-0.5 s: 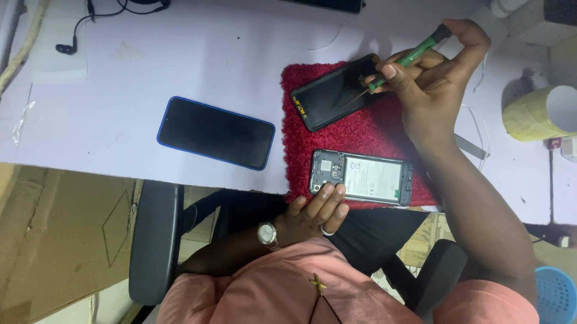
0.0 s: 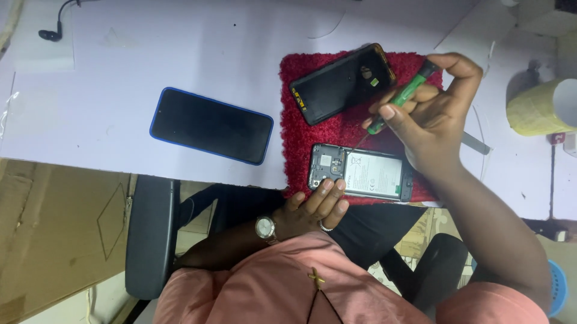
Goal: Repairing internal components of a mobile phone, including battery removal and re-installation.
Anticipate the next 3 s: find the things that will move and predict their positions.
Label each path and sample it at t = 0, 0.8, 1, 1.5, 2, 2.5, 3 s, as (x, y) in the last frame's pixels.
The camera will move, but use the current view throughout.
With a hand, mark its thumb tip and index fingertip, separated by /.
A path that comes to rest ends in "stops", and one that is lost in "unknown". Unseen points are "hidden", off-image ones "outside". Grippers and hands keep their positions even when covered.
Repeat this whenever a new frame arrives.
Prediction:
green precision screwdriver: (399, 99) (386, 98) (386, 99) (378, 141) (377, 128) (381, 129) (377, 135)
left hand: (341, 191)/(343, 201) (343, 192)/(344, 201) (343, 191)/(344, 201) (348, 200)/(347, 181) stops
right hand: (383, 106)/(430, 69) (373, 102)/(413, 72) (371, 107)/(415, 71) (350, 156)/(372, 120) (354, 150)/(366, 118) (356, 148)/(377, 116) (355, 153)/(367, 122)

